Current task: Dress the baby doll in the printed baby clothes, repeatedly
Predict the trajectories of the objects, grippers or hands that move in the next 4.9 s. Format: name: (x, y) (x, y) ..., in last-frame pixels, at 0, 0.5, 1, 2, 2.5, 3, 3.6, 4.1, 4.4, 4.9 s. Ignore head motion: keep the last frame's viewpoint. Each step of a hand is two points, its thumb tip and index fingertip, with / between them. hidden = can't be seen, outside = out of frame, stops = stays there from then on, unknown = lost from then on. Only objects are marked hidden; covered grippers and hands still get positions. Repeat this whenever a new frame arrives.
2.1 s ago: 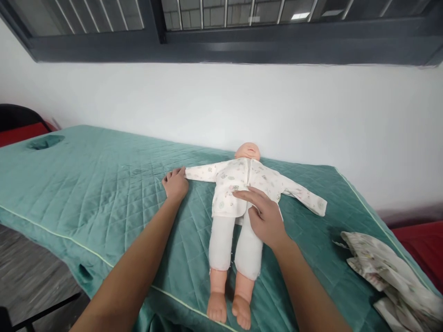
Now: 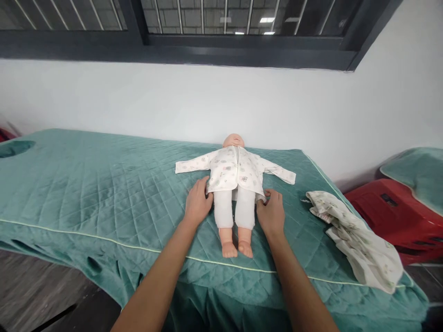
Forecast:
white printed baby shirt: (235, 170) (234, 166) (233, 167) (235, 170) (235, 171) (235, 171) (234, 170) (234, 170) (234, 168) (236, 160)
baby doll with white cloth body: (235, 189) (235, 189) (235, 189) (235, 189) (235, 189) (235, 189) (235, 189) (235, 189) (235, 189) (235, 169)
left hand: (209, 191)/(209, 176) (216, 176)/(216, 178) (195, 170)/(195, 182) (190, 178)/(187, 189) (192, 176)/(189, 188) (194, 176)/(191, 189) (202, 187)/(197, 200) (198, 177)/(200, 177) (216, 167)/(218, 174) (221, 154)/(223, 155)
right hand: (263, 199)/(264, 191) (252, 191)/(250, 184) (271, 177)/(262, 179) (293, 177)/(295, 182) (292, 168)/(294, 168) (296, 167)/(302, 165) (282, 214)/(280, 204) (274, 181)/(273, 182) (254, 169)/(253, 176) (249, 157)/(248, 160)

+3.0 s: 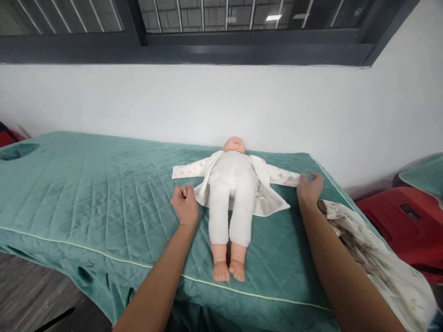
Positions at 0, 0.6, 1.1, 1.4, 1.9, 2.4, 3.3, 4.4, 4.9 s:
white printed baby shirt: (235, 176) (233, 177) (233, 177) (232, 175) (235, 165) stops
baby doll with white cloth body: (232, 192) (232, 192) (232, 192) (232, 192) (235, 179) stops
left hand: (189, 183)/(186, 197) (197, 196)/(191, 210) (193, 185)/(196, 184) (213, 174)/(215, 180) (219, 160)/(221, 160) (217, 163)/(217, 164) (203, 169)/(196, 159) (215, 166)/(216, 164) (216, 168)/(214, 169)
right hand: (303, 174)/(309, 171) (285, 230)/(283, 217) (277, 190)/(276, 190) (255, 176)/(254, 183) (250, 163)/(248, 165) (252, 166)/(250, 169) (260, 165)/(254, 167) unknown

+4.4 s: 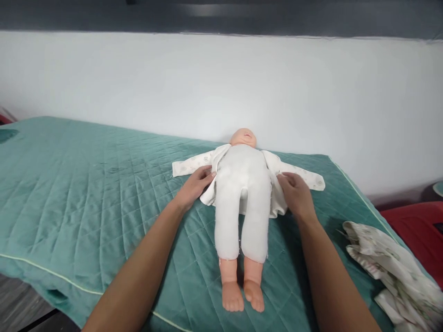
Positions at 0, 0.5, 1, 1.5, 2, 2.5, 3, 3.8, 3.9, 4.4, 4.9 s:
left hand: (217, 172)/(218, 168) (218, 175)/(215, 173) (218, 176)/(216, 168) (215, 171)/(214, 165) (212, 172)/(216, 163) (212, 168)/(215, 168) (215, 179)/(215, 165) (223, 178)/(221, 160) (225, 180)/(222, 161) (216, 180)/(219, 162) (214, 184)/(217, 161)

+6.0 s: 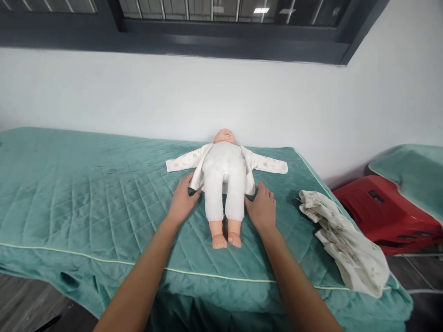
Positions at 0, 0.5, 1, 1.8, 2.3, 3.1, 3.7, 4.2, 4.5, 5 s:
white printed baby pants: (346, 240) (346, 240) (346, 240) (318, 223) (245, 220) (221, 207) (229, 212) (201, 203) (227, 222) (215, 211)
left hand: (201, 190)/(196, 172) (198, 189)/(197, 175) (198, 190)/(198, 179) (226, 234)/(232, 228) (222, 193)/(226, 192) (160, 167)/(186, 175) (194, 251)/(221, 215) (194, 196)/(208, 184) (188, 272)/(219, 220) (189, 213)/(211, 197)
right hand: (246, 195)/(258, 183) (251, 192)/(255, 183) (256, 194)/(258, 186) (312, 202)/(309, 205) (248, 197)/(234, 156) (212, 185)/(224, 193) (226, 155)/(224, 167) (183, 212)/(187, 201) (206, 178)/(203, 172) (210, 194)/(200, 186)

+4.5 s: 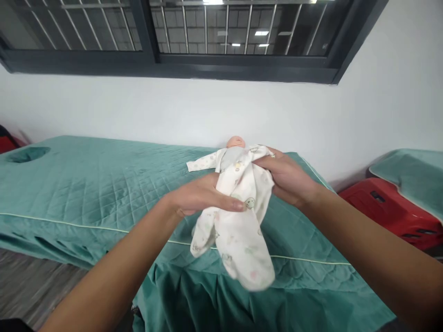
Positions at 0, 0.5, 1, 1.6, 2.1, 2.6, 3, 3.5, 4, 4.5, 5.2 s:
white printed baby pants: (239, 217) (230, 207) (231, 208) (242, 215) (242, 237) (243, 236) (250, 220) (245, 199) (237, 195) (233, 194) (231, 195)
left hand: (242, 204)/(250, 188) (234, 181)/(241, 178) (238, 184)/(243, 175) (251, 186)/(254, 187) (257, 209)/(256, 212) (262, 214)/(262, 214) (264, 198)/(262, 192) (259, 178)/(255, 175) (240, 173)/(237, 176) (236, 174)/(234, 179) (231, 168)/(227, 175)
right hand: (248, 157)/(242, 157) (245, 171)/(234, 170) (237, 202)/(231, 193) (255, 188)/(245, 186) (256, 214)/(253, 211) (260, 214)/(256, 208) (266, 203)/(264, 200) (262, 185)/(259, 184) (251, 183)/(252, 178) (238, 176)/(241, 179) (236, 183)/(232, 184)

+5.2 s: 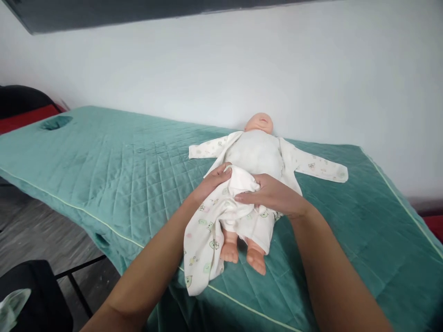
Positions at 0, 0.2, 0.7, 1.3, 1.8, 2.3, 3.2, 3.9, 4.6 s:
white printed baby pants: (226, 217) (230, 215) (228, 216) (237, 214) (237, 210) (247, 236) (236, 256) (240, 252) (223, 235)
left hand: (236, 168)/(232, 175) (238, 192)/(242, 183) (234, 181)/(231, 178) (236, 197)/(239, 191) (233, 180)/(240, 180) (239, 220)/(249, 222) (214, 256)/(216, 248) (216, 238)/(214, 238) (214, 201)/(211, 202)
right hand: (238, 196)/(235, 193) (248, 181)/(246, 178) (234, 205)/(227, 197) (241, 182)/(241, 180) (239, 193)/(232, 186) (246, 207)/(241, 201) (239, 230)/(249, 225) (240, 235)/(245, 223) (239, 234)/(231, 216)

